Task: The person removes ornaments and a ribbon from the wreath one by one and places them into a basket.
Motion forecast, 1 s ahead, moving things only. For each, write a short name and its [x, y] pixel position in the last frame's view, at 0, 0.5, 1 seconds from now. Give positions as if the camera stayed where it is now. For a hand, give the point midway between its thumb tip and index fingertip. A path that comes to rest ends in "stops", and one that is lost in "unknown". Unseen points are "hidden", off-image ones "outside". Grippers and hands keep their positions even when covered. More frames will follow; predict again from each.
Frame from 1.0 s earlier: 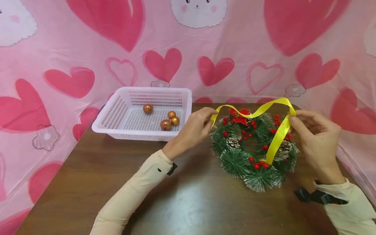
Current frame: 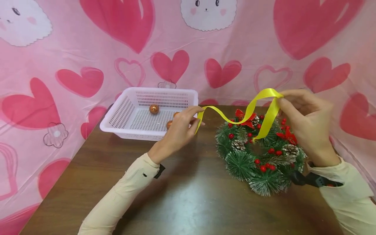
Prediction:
yellow satin ribbon: [251, 108] [233, 104] [210, 98]
left hand: [202, 114] [185, 112] [163, 106]
right hand: [281, 98] [263, 91] [238, 85]

